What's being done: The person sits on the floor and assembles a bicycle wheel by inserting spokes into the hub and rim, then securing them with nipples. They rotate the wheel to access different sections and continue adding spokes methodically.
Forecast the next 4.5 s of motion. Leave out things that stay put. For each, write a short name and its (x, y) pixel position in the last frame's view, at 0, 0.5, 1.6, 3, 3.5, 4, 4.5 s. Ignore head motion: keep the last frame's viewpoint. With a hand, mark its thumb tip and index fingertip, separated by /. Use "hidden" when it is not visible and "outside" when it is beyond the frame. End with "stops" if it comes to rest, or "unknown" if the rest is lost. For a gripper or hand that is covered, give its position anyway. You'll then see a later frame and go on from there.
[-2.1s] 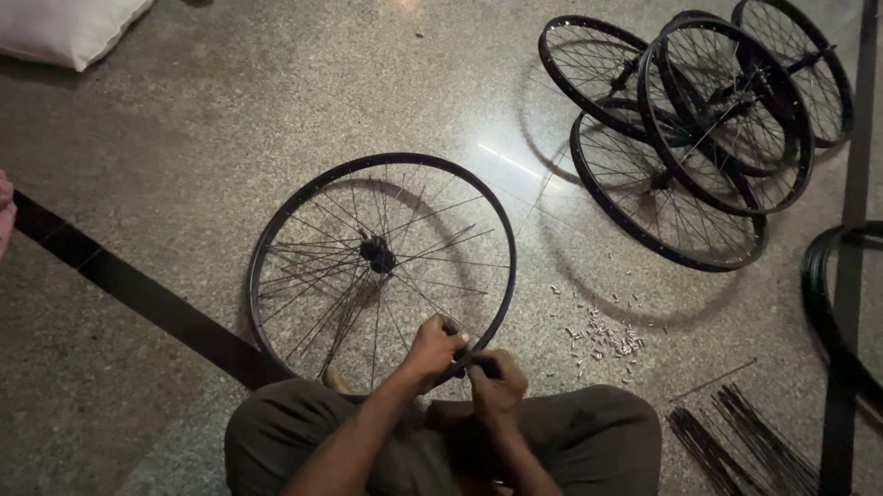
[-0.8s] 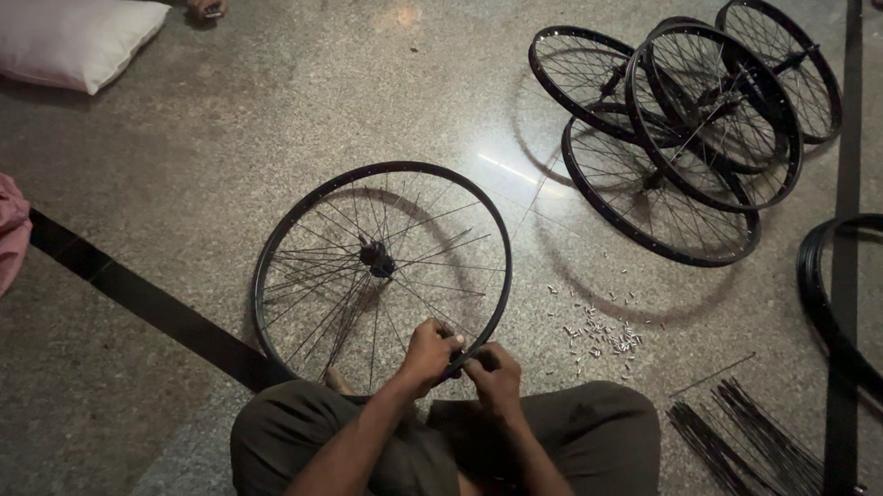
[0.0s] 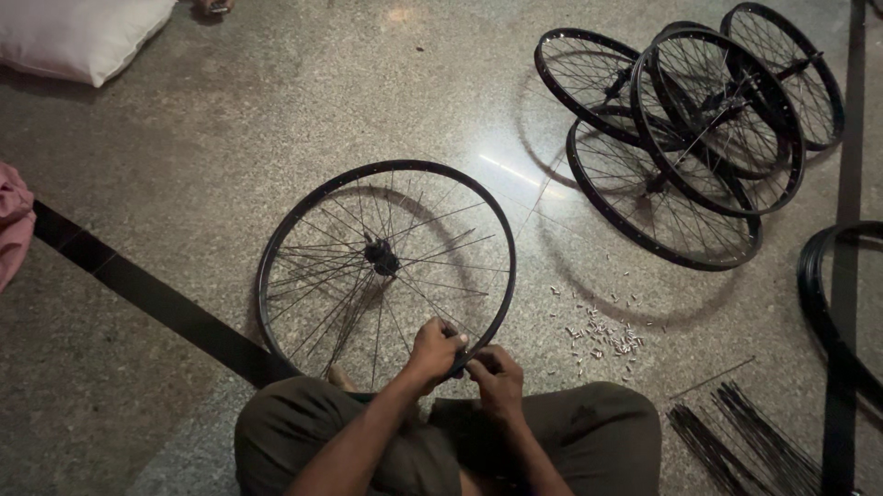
black partly laced bicycle wheel: (384, 262) (382, 258) (393, 262) (396, 266) (402, 255) (399, 266) (395, 259)
left hand: (467, 336)/(455, 337) (460, 343)/(451, 332) (481, 353)/(478, 353) (483, 345)/(478, 359) (471, 351)/(466, 357) (470, 353)/(461, 355) (455, 357)/(441, 356)
right hand: (469, 363)/(472, 359) (464, 360)/(468, 353) (484, 361)/(482, 357) (488, 362)/(488, 355) (482, 368)/(482, 361) (613, 343)/(640, 335) (587, 334)/(608, 302)

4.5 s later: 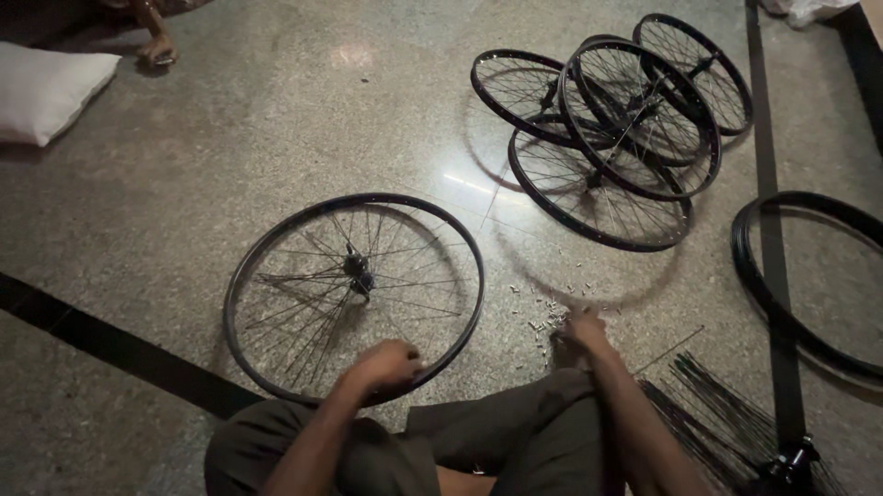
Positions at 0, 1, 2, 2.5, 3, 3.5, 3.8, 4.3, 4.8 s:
handful of silver spoke nipples: (568, 317) (594, 327) (494, 360) (472, 351) (448, 390) hidden hidden hidden hidden
left hand: (425, 367)/(412, 368) (426, 361)/(424, 366) (437, 351)/(431, 349) (434, 350)/(427, 354) (431, 357)/(428, 361) (436, 365)/(429, 364) (436, 361)/(429, 360) (432, 361)/(417, 359) (438, 363)/(432, 368)
right hand: (552, 331)/(567, 298) (588, 306)/(581, 308) (506, 337)/(496, 335) (471, 350)/(467, 348) (456, 392)/(450, 386) (445, 390)/(447, 385) (444, 386)/(445, 381) (443, 379)/(451, 376) (440, 378)/(445, 373)

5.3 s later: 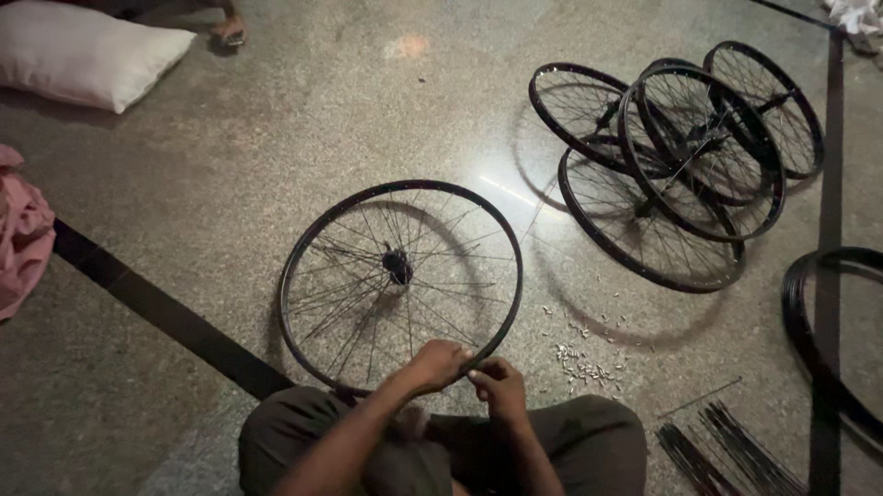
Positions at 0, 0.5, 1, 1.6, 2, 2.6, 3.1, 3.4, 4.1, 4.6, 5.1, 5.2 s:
left hand: (466, 355)/(454, 359) (468, 364)/(461, 363) (463, 360)/(457, 361) (459, 332)/(440, 322) (434, 262)/(424, 258) (434, 296)/(438, 294) (412, 296)/(417, 307) (414, 297)/(418, 303) stops
right hand: (476, 375)/(478, 372) (545, 326)/(544, 318) (523, 310)/(521, 305) (515, 315)/(516, 314) (511, 323)/(511, 323) (522, 320)/(513, 321) (435, 285)/(429, 280) (427, 265)/(435, 281) (436, 259)/(434, 272) (426, 252)/(428, 276) stops

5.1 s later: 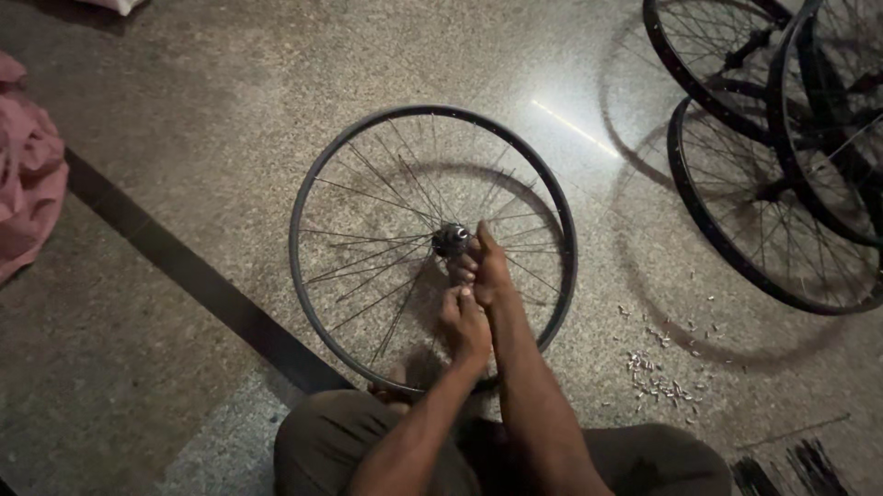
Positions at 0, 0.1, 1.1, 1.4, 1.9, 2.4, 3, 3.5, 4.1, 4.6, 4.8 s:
handful of silver spoke nipples: hidden hidden hidden hidden hidden (573, 366) (554, 363) hidden hidden hidden hidden
left hand: (465, 290)/(469, 289) (464, 291)/(469, 293) (476, 294)/(472, 291) (483, 298)/(482, 293) (505, 314)/(502, 310) (505, 350)/(499, 340) (534, 326)/(528, 322) (530, 322)/(522, 321) (532, 322)/(521, 321) (530, 326)/(509, 317) (533, 328)/(531, 329)
right hand: (485, 219)/(482, 253) (487, 222)/(476, 255) (501, 298)/(508, 293) (496, 309)/(502, 311) (521, 347)/(521, 338) (584, 352)/(574, 336) (565, 354)/(560, 343) (543, 344)/(545, 338) (538, 350)/(539, 347) (534, 345)/(540, 342) (535, 345)/(536, 338)

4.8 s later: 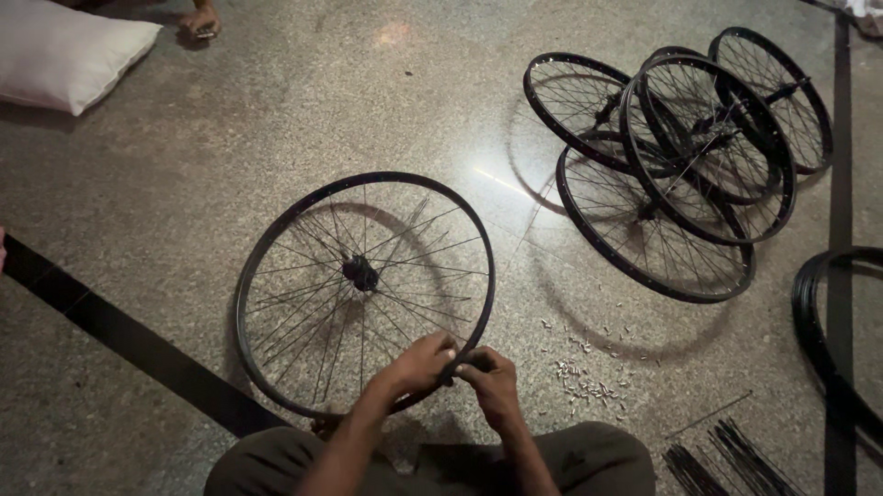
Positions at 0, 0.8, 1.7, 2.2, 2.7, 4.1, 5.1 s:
left hand: (453, 350)/(453, 353) (454, 352)/(451, 353) (458, 354)/(447, 362) (450, 364)/(441, 367) (438, 351)/(434, 352) (450, 358)/(449, 364) (451, 358)/(447, 357)
right hand: (459, 368)/(460, 362) (464, 364)/(464, 361) (511, 343)/(506, 336) (487, 343)/(485, 339) (460, 370)/(461, 368) (462, 379)/(460, 374) (462, 373)/(466, 367)

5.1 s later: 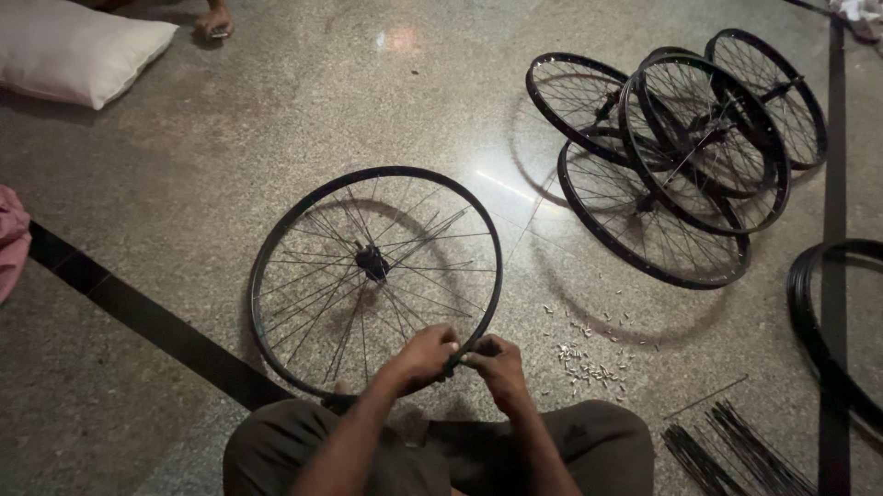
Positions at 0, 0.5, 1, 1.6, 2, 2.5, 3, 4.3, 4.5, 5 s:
black partly laced bicycle wheel: (374, 269) (371, 270) (370, 270) (370, 269) (370, 268) (374, 268) (375, 271) (446, 262) (455, 272) (421, 283)
left hand: (454, 345)/(451, 344) (462, 335)/(454, 346) (460, 343)/(459, 347) (462, 335)/(453, 343) (464, 342)/(459, 348) (458, 340)/(456, 350) (458, 354)/(442, 361) (421, 308)/(398, 281) (462, 316)/(454, 285) (440, 290)/(448, 286)
right hand: (465, 359)/(469, 353) (465, 357)/(466, 351) (466, 358)/(468, 356) (472, 355)/(472, 350) (479, 347)/(480, 342) (483, 337)/(479, 334) (479, 312)/(478, 311) (473, 267)/(475, 269) (485, 278)/(483, 272) (445, 267)/(451, 250)

